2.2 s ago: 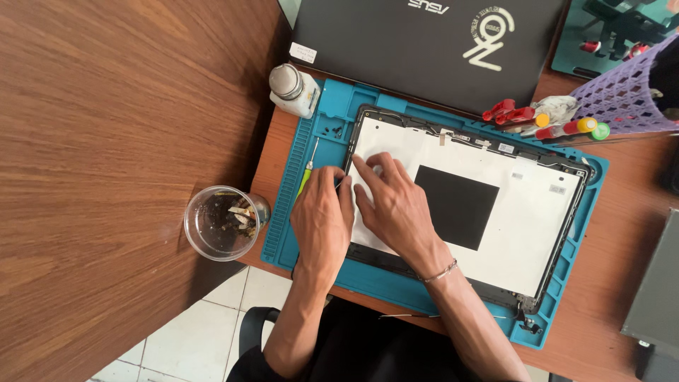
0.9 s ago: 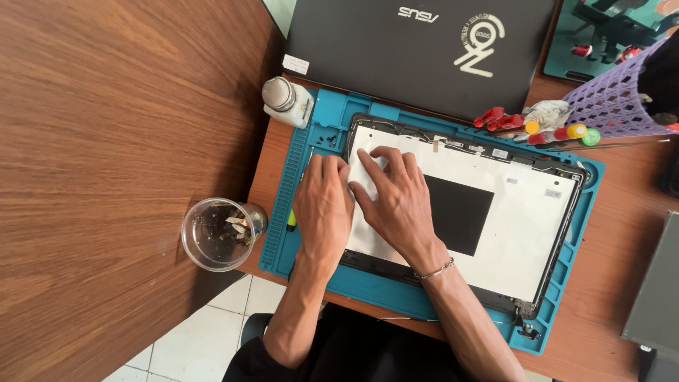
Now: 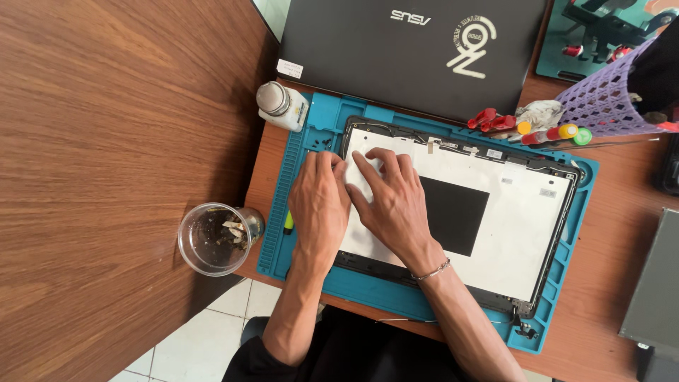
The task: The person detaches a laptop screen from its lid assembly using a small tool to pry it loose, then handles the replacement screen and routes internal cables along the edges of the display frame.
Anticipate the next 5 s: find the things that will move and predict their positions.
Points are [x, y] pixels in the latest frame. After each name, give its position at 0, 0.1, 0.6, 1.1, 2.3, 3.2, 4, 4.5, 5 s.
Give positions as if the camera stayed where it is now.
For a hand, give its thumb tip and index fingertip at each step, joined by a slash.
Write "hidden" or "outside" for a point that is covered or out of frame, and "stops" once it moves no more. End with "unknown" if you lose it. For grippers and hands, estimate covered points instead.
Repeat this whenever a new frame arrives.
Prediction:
gray display cable: [343, 158] [343, 158] [341, 157] [340, 145] [348, 126] [356, 123] [376, 125] [388, 129] [388, 129]
left hand: [346, 163]/[338, 168] [346, 163]/[338, 167] [347, 159]/[337, 161] [342, 150]/[333, 155] [350, 132]/[344, 138] [355, 127]/[349, 130] [372, 121]/[366, 124] [383, 130]/[376, 125] [384, 132]/[382, 126]
right hand: [351, 189]/[357, 155] [352, 189]/[356, 154] [354, 189]/[356, 155] [354, 188]/[363, 155] [359, 191]/[365, 153] [359, 191]/[367, 153] [386, 177]/[392, 155] [413, 166]/[421, 140] [422, 164]/[426, 142]

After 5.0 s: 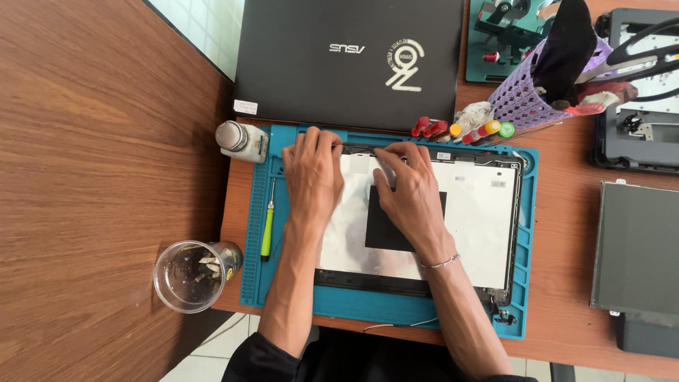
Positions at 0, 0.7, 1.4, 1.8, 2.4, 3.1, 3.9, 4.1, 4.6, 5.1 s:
gray display cable: [344, 145] [347, 145] [348, 152] [355, 154] [365, 157] [367, 152] [364, 150] [360, 146] [339, 145] [323, 141]
left hand: [341, 149]/[338, 144] [341, 145]/[340, 142] [345, 154]/[343, 152] [358, 162]/[353, 150] [369, 166]/[362, 156] [366, 155]/[364, 151] [362, 152]/[358, 150] [357, 150]/[353, 145] [334, 145]/[331, 144] [317, 136]/[309, 144]
right hand: [379, 173]/[378, 152] [379, 172]/[378, 151] [391, 168]/[387, 151] [393, 169]/[389, 153] [401, 169]/[397, 153] [402, 167]/[399, 154] [397, 169]/[390, 153] stops

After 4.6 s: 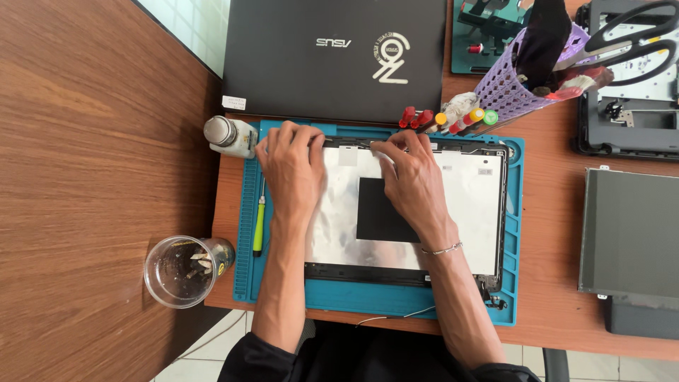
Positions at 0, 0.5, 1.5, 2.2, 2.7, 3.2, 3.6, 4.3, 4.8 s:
gray display cable: [326, 137] [310, 132] [299, 166] [302, 144] [258, 159] stops
left hand: [321, 138]/[319, 136] [303, 129]/[296, 137] [292, 178]/[292, 186] [293, 165]/[295, 159] [337, 158]/[333, 144] [421, 190]/[422, 184] [456, 222]/[459, 218] [492, 306]/[482, 291] [495, 309]/[490, 306]
right hand: [383, 161]/[375, 145] [386, 164]/[372, 146] [375, 166]/[366, 146] [392, 180]/[379, 153] [447, 199]/[446, 172] [495, 218]/[503, 191] [494, 239]/[501, 212] [497, 263]/[505, 242] [504, 260]/[513, 238]

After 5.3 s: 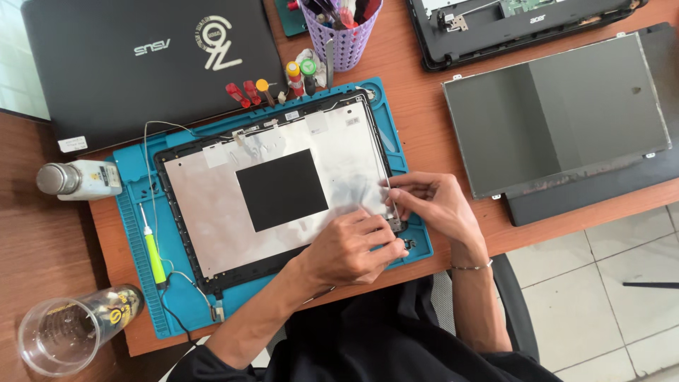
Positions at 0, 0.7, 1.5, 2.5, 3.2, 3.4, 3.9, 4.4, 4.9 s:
long metal hinge bracket: [387, 183] [397, 164] [399, 156] outside outside outside outside stops
left hand: [403, 254]/[397, 247] [341, 248]/[346, 242] [322, 209]/[312, 205] [435, 13]/outside outside outside outside [421, 3]/[412, 12] [362, 74]/[362, 70]
right hand: [392, 194]/[386, 182] [403, 157]/[401, 161] [453, 125]/[470, 98] outside outside outside outside outside [441, 81]/[438, 47]

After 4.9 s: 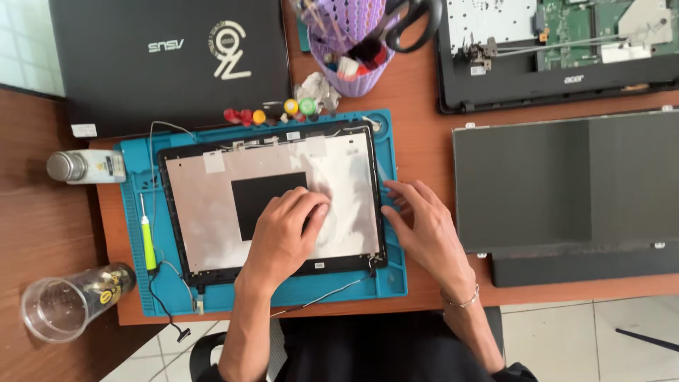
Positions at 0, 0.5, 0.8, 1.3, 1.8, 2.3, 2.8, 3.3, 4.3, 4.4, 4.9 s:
laptop lid with silver foil lining: [272, 206] [272, 206] [279, 217] [285, 228] [279, 235] [263, 242] stops
thin black and white antenna wire: [327, 295] [327, 295] [327, 295] [327, 295] [327, 295] [281, 322] [353, 270] [357, 270] [358, 265] stops
left hand: [324, 208]/[324, 205] [203, 284]/[198, 274] [184, 300]/[172, 287] [188, 298]/[179, 287] [234, 292]/[228, 288] [354, 307]/[344, 294] [349, 299]/[345, 296] [346, 293]/[343, 289] [349, 288]/[345, 286] [349, 288]/[345, 285] [346, 284]/[344, 281]
right hand: [385, 211]/[386, 183] [347, 238]/[348, 212] [347, 245]/[343, 218] [356, 247]/[354, 217] [355, 252]/[353, 228] [359, 278]/[353, 262] [363, 280]/[355, 269] [364, 280]/[357, 271] [365, 281]/[360, 277] stops

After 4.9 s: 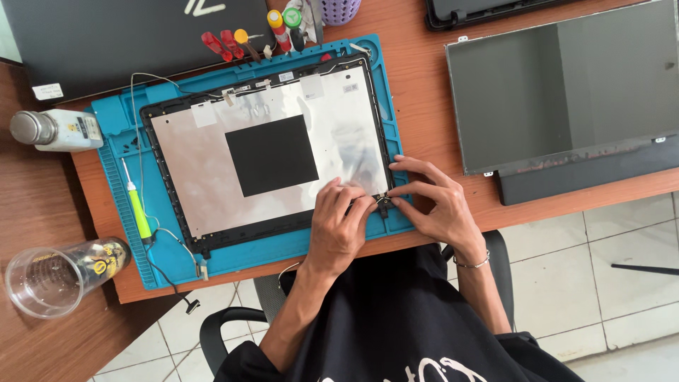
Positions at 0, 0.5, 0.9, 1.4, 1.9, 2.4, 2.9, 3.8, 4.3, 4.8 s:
left hand: [373, 204]/[371, 200] [372, 202]/[371, 197] [371, 200]/[371, 195] [378, 198]/[375, 195] [383, 191]/[378, 190] [382, 192]/[378, 190] [375, 192]/[377, 190] [378, 195]/[378, 190] [382, 200]/[379, 192] [389, 203]/[382, 194]
right hand: [395, 201]/[392, 194] [394, 201]/[391, 195] [394, 201]/[391, 195] [394, 201]/[391, 194] [394, 201]/[391, 194] [395, 200]/[391, 192] [395, 199]/[392, 193] [400, 197]/[394, 188] [400, 190]/[394, 179] [399, 187]/[394, 176]

